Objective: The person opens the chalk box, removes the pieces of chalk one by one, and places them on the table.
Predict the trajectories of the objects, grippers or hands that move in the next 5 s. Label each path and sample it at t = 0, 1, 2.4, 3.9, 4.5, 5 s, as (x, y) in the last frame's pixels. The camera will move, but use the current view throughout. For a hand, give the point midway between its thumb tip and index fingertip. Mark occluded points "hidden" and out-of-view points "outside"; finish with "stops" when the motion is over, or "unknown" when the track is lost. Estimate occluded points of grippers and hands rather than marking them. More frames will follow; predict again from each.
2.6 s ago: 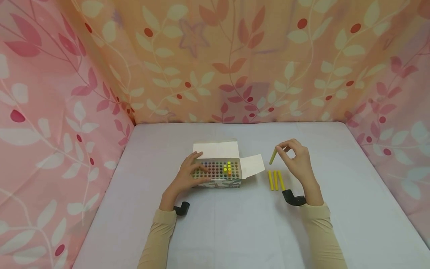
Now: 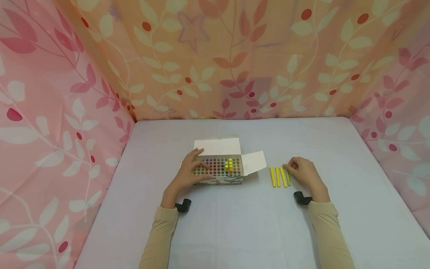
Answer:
pale yellow chalk stick: (227, 163) (227, 163) (226, 163) (227, 161) (237, 155) (252, 153)
right hand: (287, 168) (280, 150) (225, 164) (226, 159) (238, 153) (255, 148)

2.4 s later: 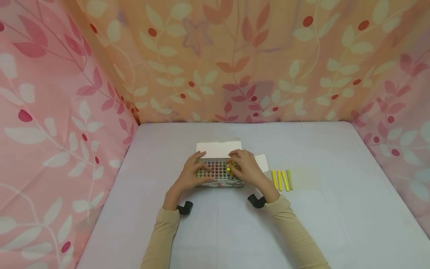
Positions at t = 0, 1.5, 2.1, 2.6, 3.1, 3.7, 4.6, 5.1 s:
pale yellow chalk stick: (228, 166) (229, 164) (239, 157) (254, 156) (276, 155) (293, 163) (297, 180) (296, 179)
right hand: (227, 166) (228, 161) (240, 155) (257, 151) (281, 149) (297, 155) (297, 169) (294, 169)

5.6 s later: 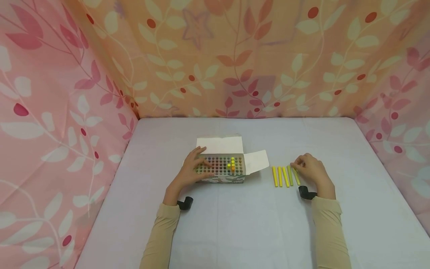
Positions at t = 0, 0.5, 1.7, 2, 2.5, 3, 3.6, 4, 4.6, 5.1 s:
yellow chalk stick: (229, 164) (229, 164) (229, 164) (229, 164) (229, 164) (229, 165) (229, 164) (231, 162) (243, 156) (265, 149)
right hand: (294, 167) (295, 164) (259, 150) (246, 154) (229, 164) (228, 168) (228, 166) (230, 161) (245, 152) (268, 144)

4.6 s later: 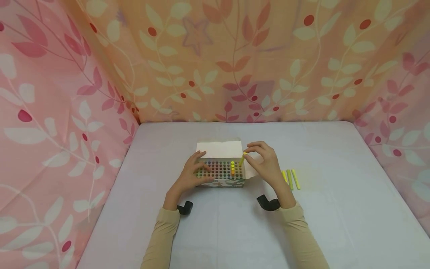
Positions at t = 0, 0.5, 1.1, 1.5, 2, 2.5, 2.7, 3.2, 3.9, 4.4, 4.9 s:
yellow chalk stick: (242, 160) (264, 152) (292, 158) (301, 168) (303, 179) stops
right hand: (244, 155) (267, 148) (295, 152) (303, 160) (303, 169) (300, 168) (299, 168) (299, 169) (291, 157) (274, 155) (243, 161)

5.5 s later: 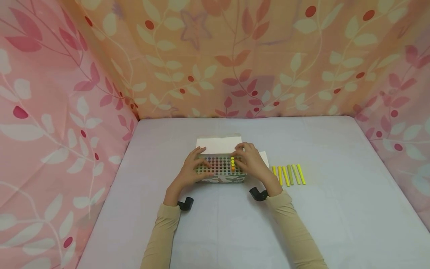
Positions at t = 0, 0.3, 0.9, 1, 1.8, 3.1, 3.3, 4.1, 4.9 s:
yellow chalk stick: (232, 158) (233, 158) (234, 156) (235, 154) (255, 146) (303, 156) (306, 162) (307, 174) (307, 174)
right hand: (232, 160) (232, 160) (234, 156) (235, 154) (257, 142) (306, 149) (309, 154) (307, 166) (305, 166)

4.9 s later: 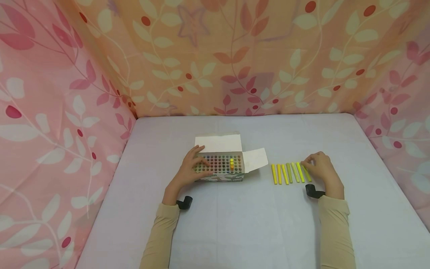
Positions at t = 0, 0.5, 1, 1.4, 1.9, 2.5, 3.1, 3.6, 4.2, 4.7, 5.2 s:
yellow chalk stick: (232, 160) (232, 160) (232, 160) (232, 160) (232, 160) (232, 160) (232, 161) (233, 157) (251, 148) (281, 143) (313, 156)
right hand: (304, 164) (303, 155) (294, 149) (273, 150) (246, 152) (232, 161) (231, 162) (232, 156) (254, 146) (286, 140) (317, 151)

